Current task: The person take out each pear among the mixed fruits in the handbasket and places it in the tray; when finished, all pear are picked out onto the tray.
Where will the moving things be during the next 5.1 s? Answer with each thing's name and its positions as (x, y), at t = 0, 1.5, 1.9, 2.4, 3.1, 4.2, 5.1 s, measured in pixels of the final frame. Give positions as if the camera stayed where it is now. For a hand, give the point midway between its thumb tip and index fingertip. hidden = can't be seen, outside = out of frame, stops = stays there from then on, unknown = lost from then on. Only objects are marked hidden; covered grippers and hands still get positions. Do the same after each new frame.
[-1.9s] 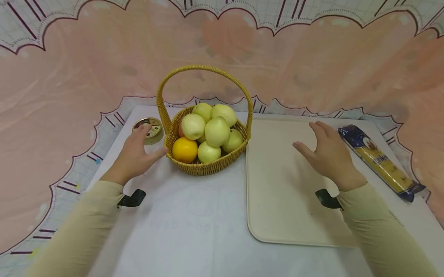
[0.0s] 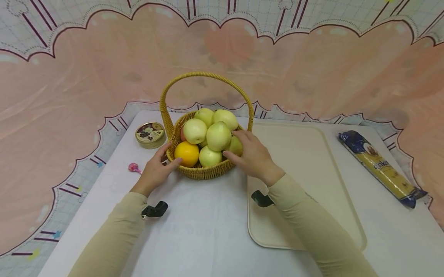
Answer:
pale green pear: (219, 136) (217, 136) (216, 137) (222, 142) (247, 147) (272, 143) (267, 135)
right hand: (224, 143) (212, 130) (211, 133) (217, 138) (242, 146) (268, 139) (263, 131)

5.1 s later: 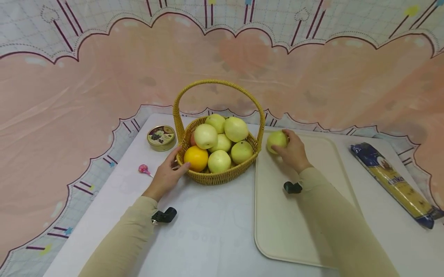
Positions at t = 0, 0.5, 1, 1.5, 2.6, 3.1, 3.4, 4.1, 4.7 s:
pale green pear: (277, 142) (274, 138) (271, 135) stops
right hand: (273, 138) (270, 134) (268, 132) (264, 131) (274, 138) (263, 148) (247, 152) (210, 136) (201, 132)

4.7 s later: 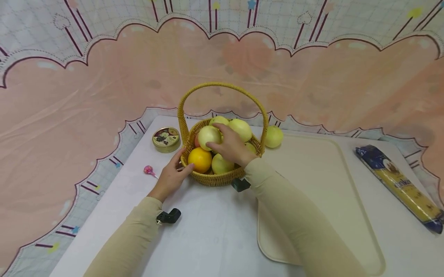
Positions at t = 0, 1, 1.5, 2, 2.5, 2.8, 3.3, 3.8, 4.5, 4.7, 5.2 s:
pale green pear: (210, 138) (213, 142) (212, 147) (212, 146) (217, 146) (230, 146) (255, 148) (277, 152) (305, 153) (310, 152) (315, 151)
right hand: (205, 133) (209, 137) (205, 141) (206, 142) (212, 143) (225, 143) (251, 145) (273, 149) (302, 148) (308, 148) (313, 146)

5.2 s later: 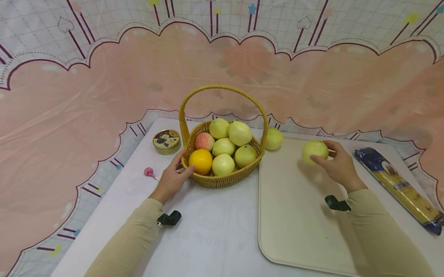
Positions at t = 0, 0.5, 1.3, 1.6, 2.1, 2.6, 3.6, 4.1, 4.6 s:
pale green pear: (315, 153) (317, 150) (315, 148) (315, 148) (314, 147) (315, 144) stops
right hand: (313, 148) (314, 144) (312, 143) (313, 142) (313, 140) (315, 138) (315, 138) (315, 137) (320, 134)

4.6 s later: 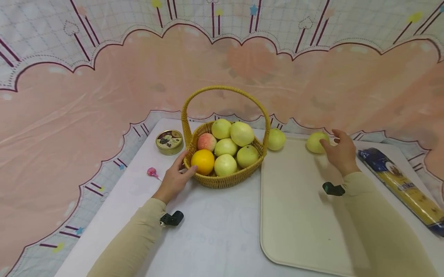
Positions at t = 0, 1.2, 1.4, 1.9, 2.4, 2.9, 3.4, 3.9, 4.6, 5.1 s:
pale green pear: (242, 134) (242, 134) (242, 134) (242, 134) (242, 134) (241, 133) (240, 132) (240, 131) (238, 132) (231, 138)
right hand: (323, 134) (280, 147) (269, 152) (241, 148) (232, 135) (231, 130) (232, 129) (233, 128) (231, 128) (224, 133)

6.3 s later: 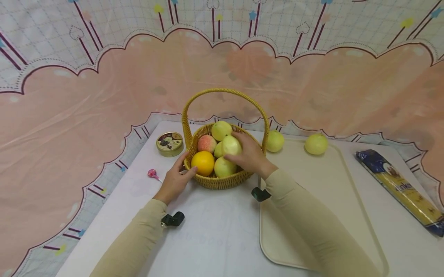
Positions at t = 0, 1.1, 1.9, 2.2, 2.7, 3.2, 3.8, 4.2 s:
pale green pear: (232, 147) (240, 155) (244, 158) (245, 160) (247, 164) (261, 166) (280, 169) (283, 169)
right hand: (223, 143) (232, 152) (238, 156) (240, 158) (242, 161) (257, 164) (276, 165) (278, 165)

